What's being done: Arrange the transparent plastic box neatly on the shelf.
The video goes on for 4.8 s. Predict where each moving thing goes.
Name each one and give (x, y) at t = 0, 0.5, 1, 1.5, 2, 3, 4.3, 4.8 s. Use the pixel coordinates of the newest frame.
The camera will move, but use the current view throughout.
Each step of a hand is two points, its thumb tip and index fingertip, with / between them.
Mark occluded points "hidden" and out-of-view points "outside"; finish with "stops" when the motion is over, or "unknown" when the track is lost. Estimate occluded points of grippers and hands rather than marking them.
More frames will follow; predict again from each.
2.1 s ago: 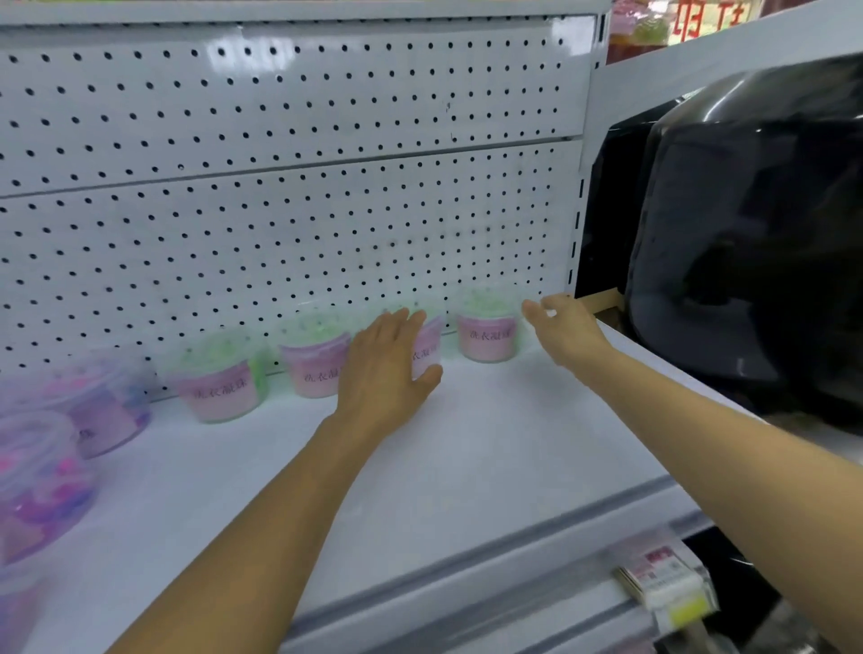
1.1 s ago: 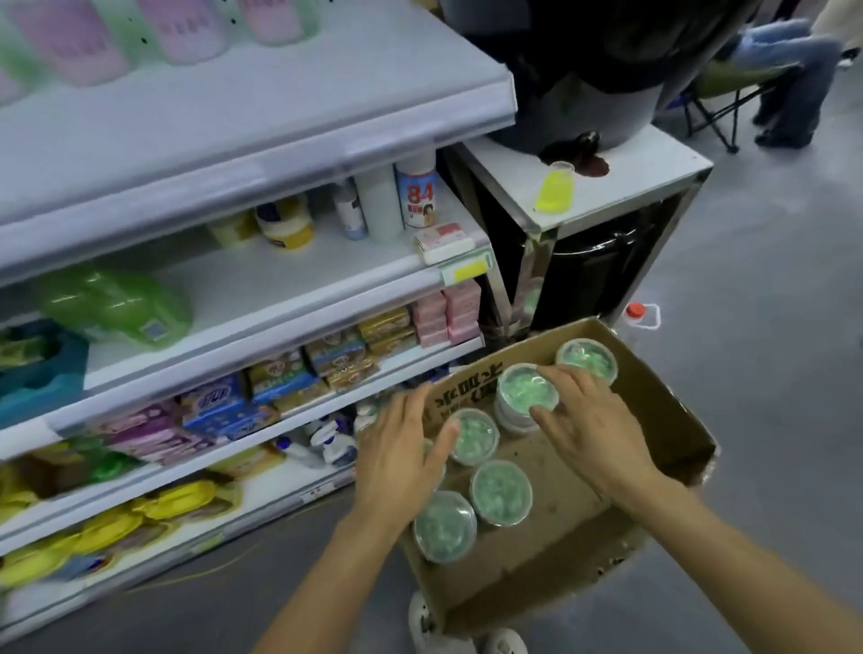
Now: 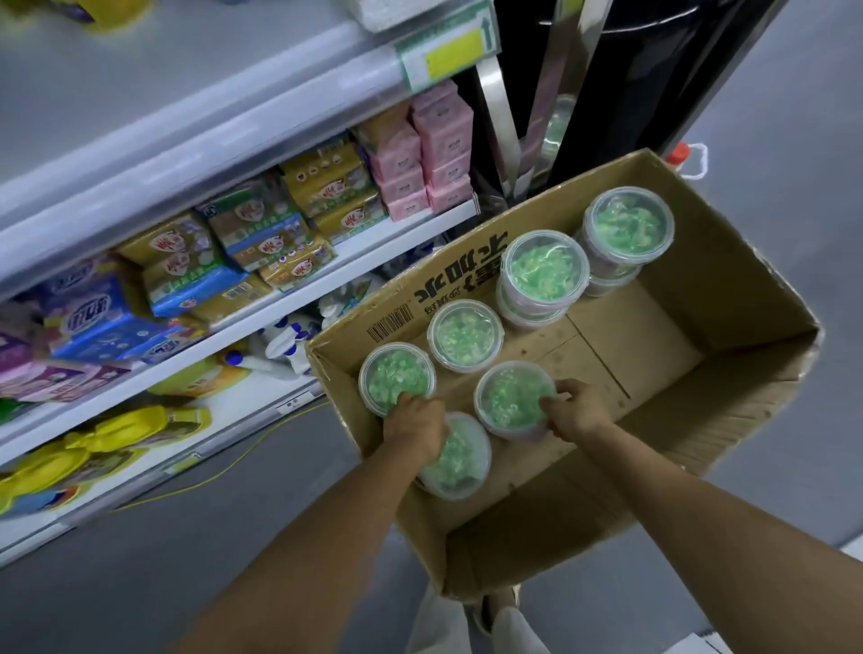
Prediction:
clear tub of green pods: (454, 456) (422, 412) hidden hidden hidden hidden hidden hidden
clear tub of green pods: (514, 399) (548, 324) hidden hidden hidden hidden hidden hidden
left hand: (447, 421)/(438, 411) (381, 363)/(377, 362) unknown
right hand: (547, 400)/(553, 387) (613, 305)/(604, 311) outside unknown

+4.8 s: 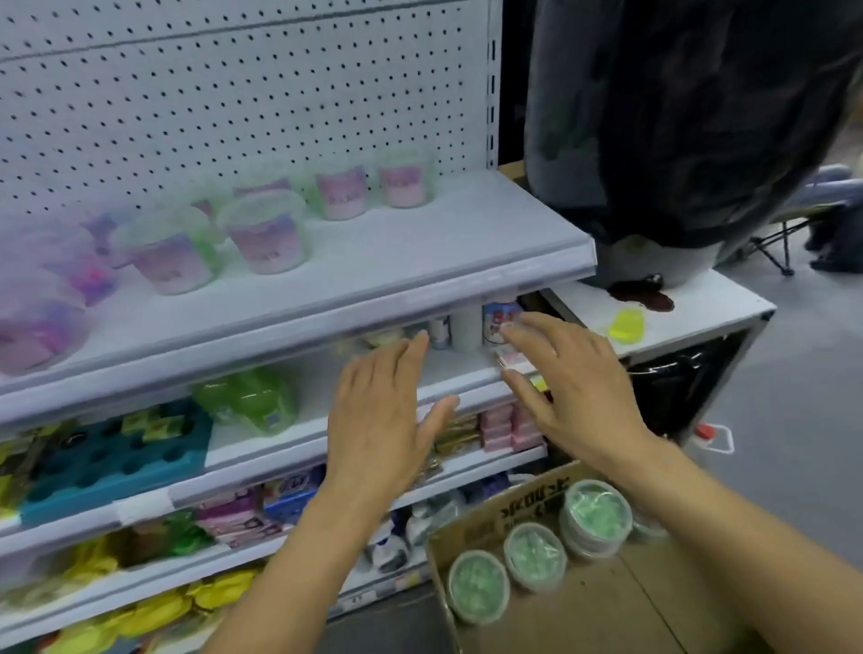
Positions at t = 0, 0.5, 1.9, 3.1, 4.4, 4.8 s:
clear tub of green pods: (596, 514) (596, 514) (591, 498) (262, 295) (318, 221) (439, 206)
clear tub of green pods: (661, 493) (661, 493) (656, 486) (361, 227) hidden (348, 201)
left hand: (452, 391)/(420, 337) (629, 513)/(594, 463) (576, 497)/(567, 512) (207, 274)/(233, 299) (270, 201)/(294, 220) (361, 214)/(346, 183)
right hand: (511, 370)/(508, 333) (671, 518)/(676, 471) (639, 500)/(658, 454) (348, 240)/(344, 167) (341, 183)/(344, 215) (465, 173)/(461, 189)

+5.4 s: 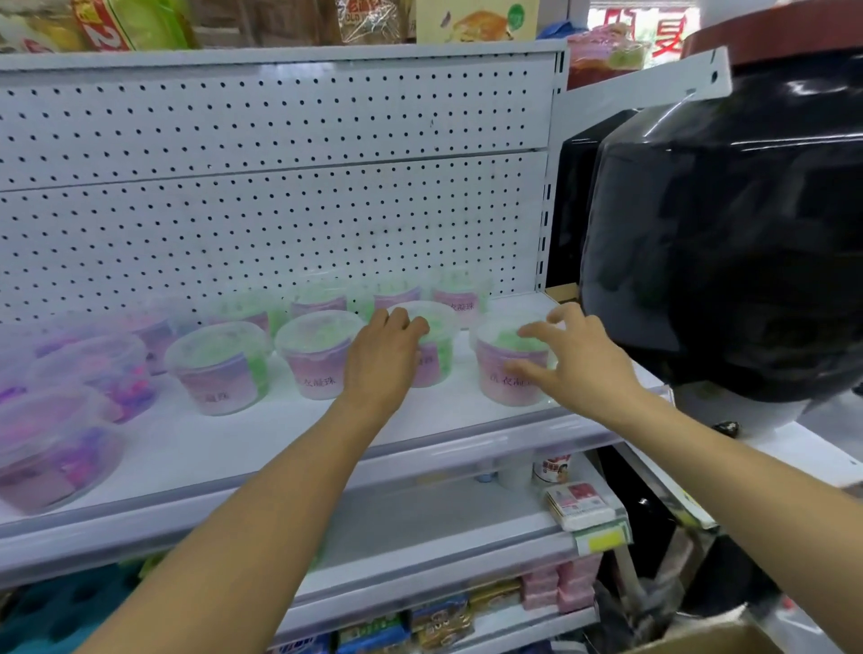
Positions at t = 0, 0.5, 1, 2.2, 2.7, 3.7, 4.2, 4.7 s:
clear tub of green pods: (512, 359) (494, 328) stops
clear tub of green pods: (427, 342) (422, 334) (410, 330) stops
left hand: (399, 364)/(414, 342) (401, 349)/(409, 326) (522, 449)/(483, 382) outside outside outside outside/(170, 549) (91, 631)/(91, 485)
right hand: (509, 354)/(522, 321) (498, 328)/(506, 306) (588, 421)/(593, 368) outside outside outside (392, 481)/(396, 523) (220, 395)/(222, 422)

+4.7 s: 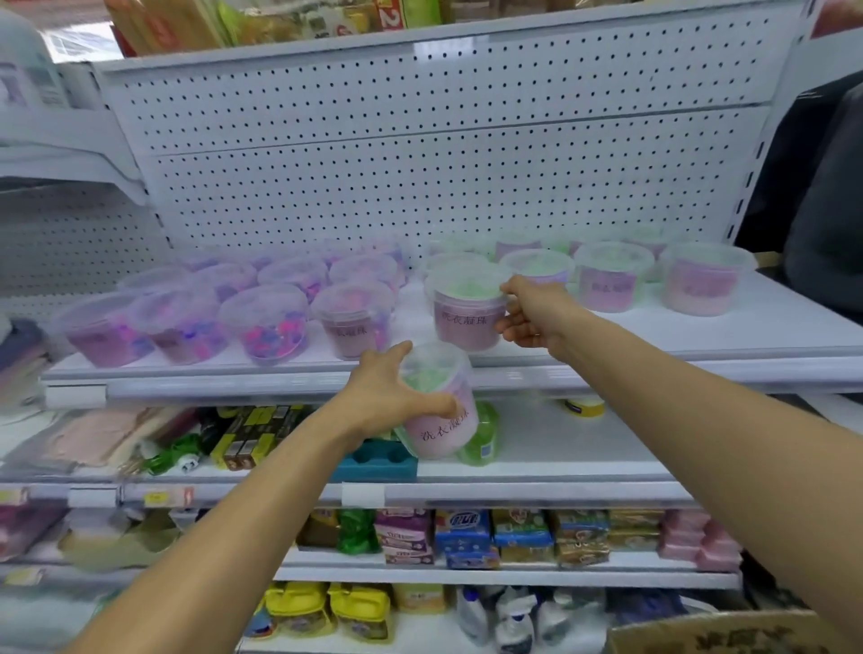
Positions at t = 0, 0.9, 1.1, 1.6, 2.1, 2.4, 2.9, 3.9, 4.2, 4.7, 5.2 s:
clear tub of green pods: (438, 401) (482, 368) (517, 340) (552, 310) (549, 310) stops
clear tub of green pods: (469, 303) (447, 297) (447, 297) (465, 313) (468, 311) (473, 313) (454, 315) stops
left hand: (463, 409)/(414, 339) (510, 383)/(467, 294) (481, 276)/(456, 249) (468, 310)/(462, 301) (464, 307)/(460, 301) (474, 312)/(460, 302) (706, 434)/(665, 371) outside outside outside (781, 652)/outside
right hand: (503, 289)/(500, 310) (503, 321)/(518, 341) (557, 303)/(568, 326) (588, 290)/(593, 309) (581, 293)/(589, 310) (590, 286)/(597, 318) (781, 425)/(784, 391) outside outside outside outside

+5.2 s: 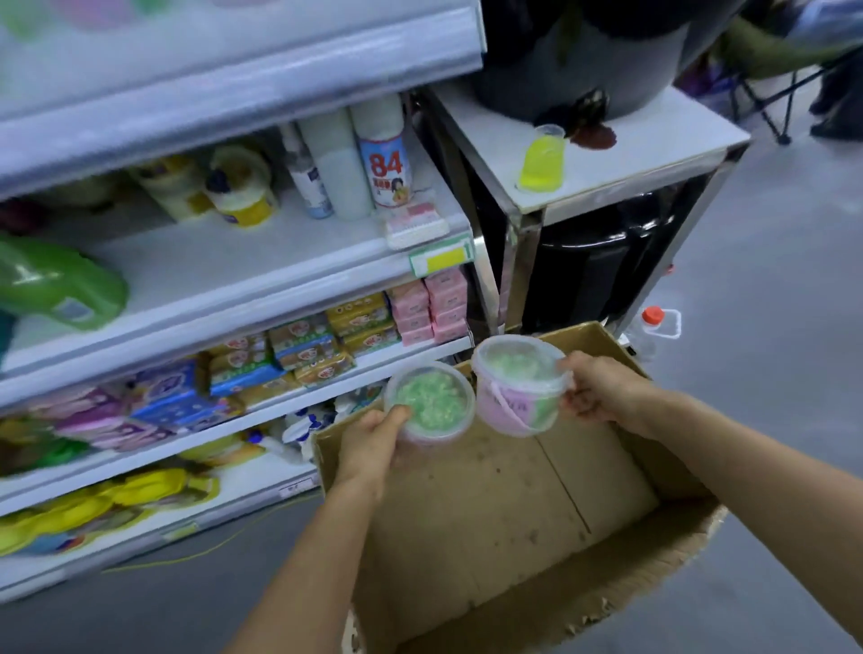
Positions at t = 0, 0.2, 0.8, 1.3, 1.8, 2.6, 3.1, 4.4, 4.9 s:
clear tub of green pods: (430, 403) (366, 385) (9, 233) outside outside outside outside outside outside
clear tub of green pods: (519, 384) (471, 340) (131, 39) outside outside outside outside (85, 10) (85, 10)
left hand: (408, 408)/(407, 423) (332, 382)/(331, 400) outside outside outside outside outside outside outside
right hand: (558, 360)/(555, 384) (511, 312)/(509, 338) outside outside outside outside outside outside outside

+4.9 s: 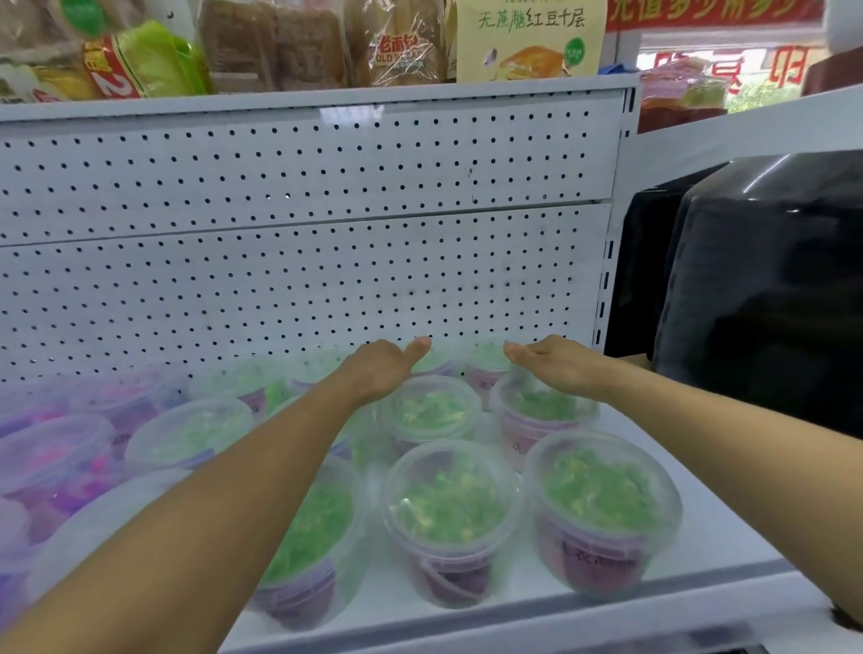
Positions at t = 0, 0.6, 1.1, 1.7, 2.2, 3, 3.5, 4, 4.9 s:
clear tub of green pods: (542, 410) (532, 408) (521, 409) (518, 408) (514, 409) (522, 401) stops
clear tub of green pods: (601, 510) (601, 510) (601, 510) (601, 510) (601, 510) (595, 510) (585, 506) (574, 493) (571, 507)
left hand: (428, 333)/(392, 369) (442, 400)/(406, 374) (423, 402)/(401, 383) (416, 438)/(398, 430) (428, 436)/(425, 414) (459, 628)/(461, 502) (458, 594)/(467, 504) (449, 558)/(451, 486) (387, 528)/(438, 488)
right hand: (504, 343)/(514, 356) (523, 418)/(535, 374) (517, 424)/(510, 380) (523, 426)/(515, 388) (522, 425)/(511, 390) (617, 547)/(579, 467) (627, 556)/(582, 485) (614, 533)/(571, 475) (558, 464)/(596, 501)

